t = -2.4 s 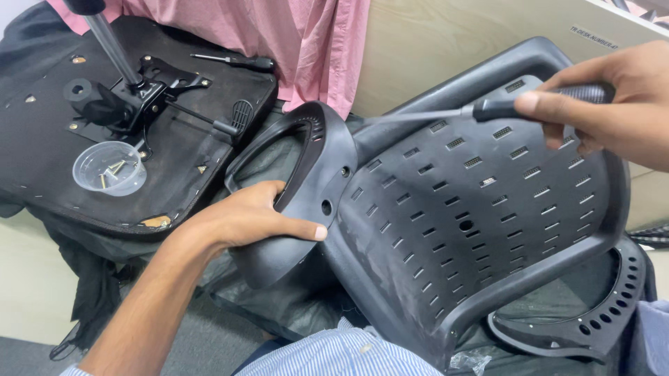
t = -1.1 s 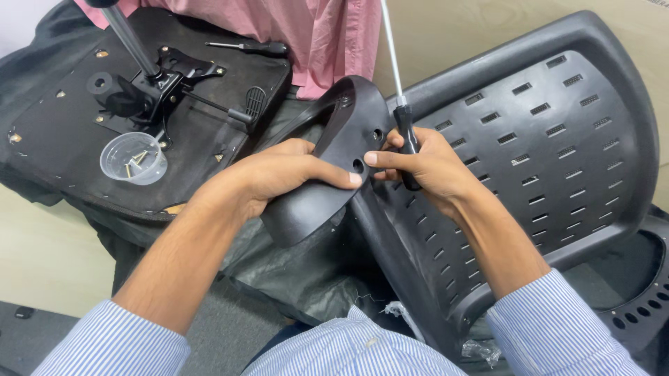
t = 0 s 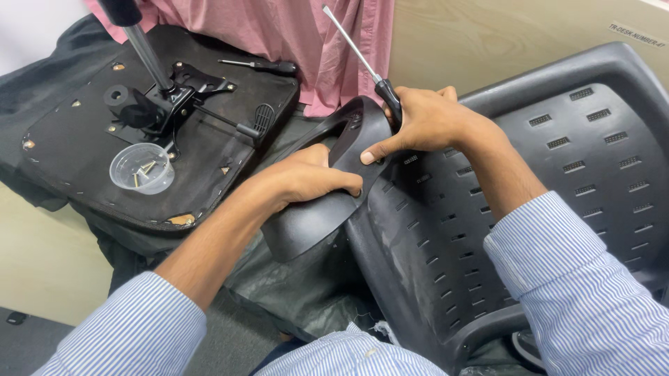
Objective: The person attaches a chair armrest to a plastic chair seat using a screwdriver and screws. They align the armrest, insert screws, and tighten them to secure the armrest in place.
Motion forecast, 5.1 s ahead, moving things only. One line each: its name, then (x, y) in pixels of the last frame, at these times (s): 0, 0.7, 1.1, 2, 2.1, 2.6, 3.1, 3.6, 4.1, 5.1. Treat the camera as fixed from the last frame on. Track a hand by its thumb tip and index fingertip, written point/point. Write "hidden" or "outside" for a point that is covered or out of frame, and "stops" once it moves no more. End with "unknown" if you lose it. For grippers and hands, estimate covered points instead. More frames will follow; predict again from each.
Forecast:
large black-handled screwdriver: (376, 79) (369, 86) (369, 88) (365, 91) (365, 89) (366, 96) (417, 133) (435, 137) (428, 151) (396, 137)
small metal screw: hidden hidden hidden hidden hidden hidden hidden (360, 167) (363, 191) hidden
left hand: (358, 190)/(345, 181) (300, 148)/(304, 162) (134, 165)/(134, 157) (212, 148)/(221, 143) (276, 155)/(288, 151) (354, 164)/(360, 160) (352, 159)/(359, 158) (354, 184)/(337, 148) (350, 196)/(347, 181) (348, 198)/(353, 185)
right hand: (368, 166)/(396, 124) (364, 167)/(395, 129) (363, 167)/(395, 131) (361, 168)/(394, 134) (362, 168)/(395, 134) (368, 156)/(384, 137) (358, 173)/(400, 178) (375, 169)/(410, 180) (379, 189)/(410, 192) (354, 185)/(376, 178)

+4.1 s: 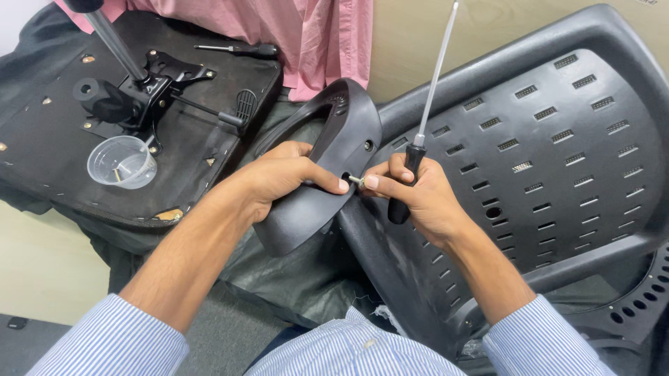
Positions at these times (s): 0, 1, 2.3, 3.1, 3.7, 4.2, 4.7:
large black-handled screwdriver: (420, 136) (386, 123) (392, 163) (477, 181) (465, 195) (456, 186) (447, 136)
right hand: (372, 178)/(404, 180) (345, 176)/(368, 167) (388, 201)/(377, 165) (496, 171)/(473, 166) (467, 191)/(456, 186) (409, 192)/(420, 173) (411, 143)/(418, 120)

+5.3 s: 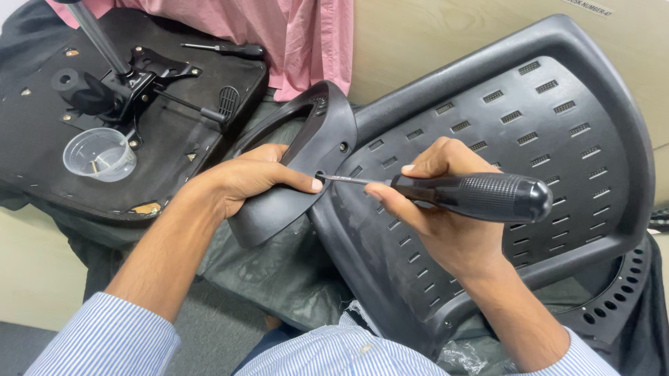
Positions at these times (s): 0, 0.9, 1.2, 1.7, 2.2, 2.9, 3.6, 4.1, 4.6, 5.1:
large black-handled screwdriver: (423, 189) (395, 182) (390, 172) (395, 137) (405, 156) (361, 170) (392, 160) (391, 197) (420, 202) (424, 199)
left hand: (315, 188)/(313, 169) (318, 187)/(319, 171) (317, 187)/(320, 175) (318, 190)/(319, 176) (318, 191)/(321, 175) (320, 192)/(327, 179) (321, 192)/(325, 180) (321, 193)/(327, 184) (323, 190)/(326, 180) (323, 198)/(319, 173)
right hand: (370, 183)/(412, 178) (364, 197)/(361, 170) (353, 181)/(368, 151) (376, 161)/(358, 135) (365, 169)/(379, 139) (345, 196)/(329, 164) (368, 184)/(365, 151) (363, 208)/(378, 179) (376, 215)/(387, 204) (392, 212)/(399, 199)

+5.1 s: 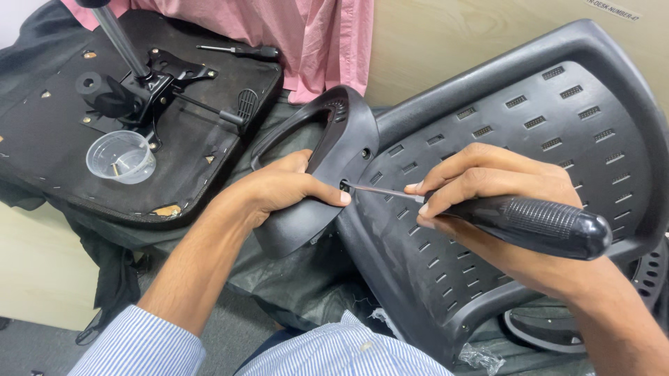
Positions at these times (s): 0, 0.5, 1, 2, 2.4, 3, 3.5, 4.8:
large black-handled screwdriver: (455, 207) (446, 208) (440, 177) (449, 169) (437, 184) (437, 157) (433, 184) (430, 172)
left hand: (344, 201)/(336, 175) (339, 203)/(326, 171) (348, 199)/(319, 142) (343, 195)/(332, 178) (337, 183)/(325, 173) (339, 187)/(327, 176) (341, 188)/(318, 154) (346, 192)/(326, 127)
right hand: (421, 219)/(430, 206) (403, 220)/(405, 194) (398, 192)/(410, 166) (436, 185)/(455, 154) (410, 198)/(430, 166) (410, 174)/(432, 141) (425, 203)/(424, 178) (415, 192)/(407, 165)

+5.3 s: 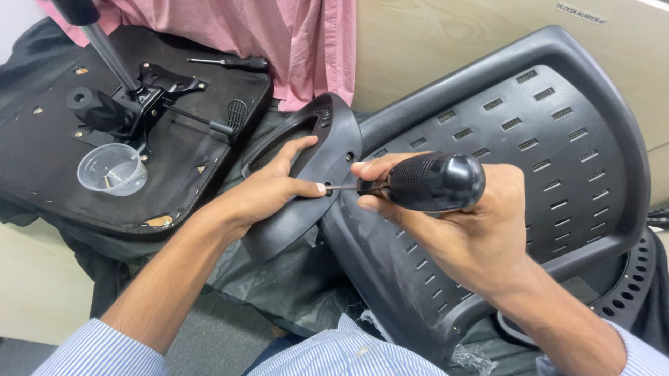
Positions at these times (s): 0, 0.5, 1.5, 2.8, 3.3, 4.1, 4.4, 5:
large black-handled screwdriver: (387, 186) (403, 185) (425, 175) (424, 169) (431, 174) (424, 195) (424, 177) (420, 169)
left hand: (322, 193)/(315, 139) (337, 201)/(339, 179) (325, 191)/(320, 187) (332, 195)/(319, 183) (336, 197)/(323, 184) (332, 201)/(313, 175) (342, 202)/(337, 169) (338, 201)/(343, 168)
right hand: (372, 203)/(375, 177) (382, 199)/(392, 167) (431, 208)/(433, 152) (540, 97)/(466, 190) (520, 120)/(492, 201) (515, 154)/(459, 228) (541, 114)/(469, 208) (513, 145)/(516, 193)

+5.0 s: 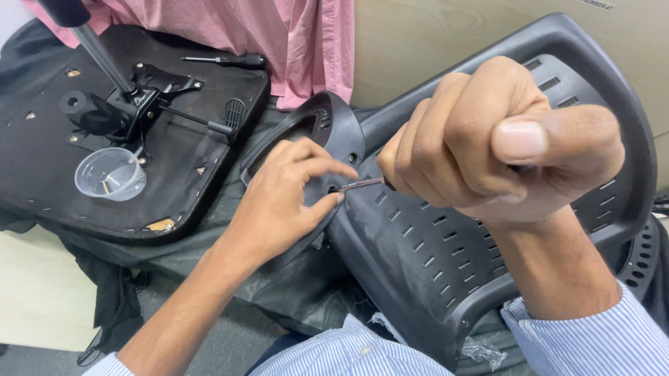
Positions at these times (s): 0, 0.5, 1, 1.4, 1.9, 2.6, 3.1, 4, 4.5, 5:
large black-handled screwdriver: (423, 172) (434, 168) (428, 169) (428, 181) (420, 172) (439, 176) (431, 154) (416, 152) (420, 168) (429, 156)
left hand: (339, 202)/(344, 169) (332, 187)/(320, 173) (330, 193)/(318, 174) (328, 194)/(319, 174) (335, 202)/(324, 179) (344, 207)/(327, 169) (340, 204)/(336, 191) (338, 201)/(334, 189) (335, 208)/(334, 194) (333, 187)/(318, 199)
right hand: (520, 147)/(524, 194) (557, 156)/(542, 197) (548, 137)/(518, 190) (548, 138)/(508, 210) (521, 146)/(504, 195) (583, 120)/(532, 187) (565, 66)/(523, 148) (566, 56)/(496, 149) (533, 83)/(474, 180) (554, 77)/(506, 158)

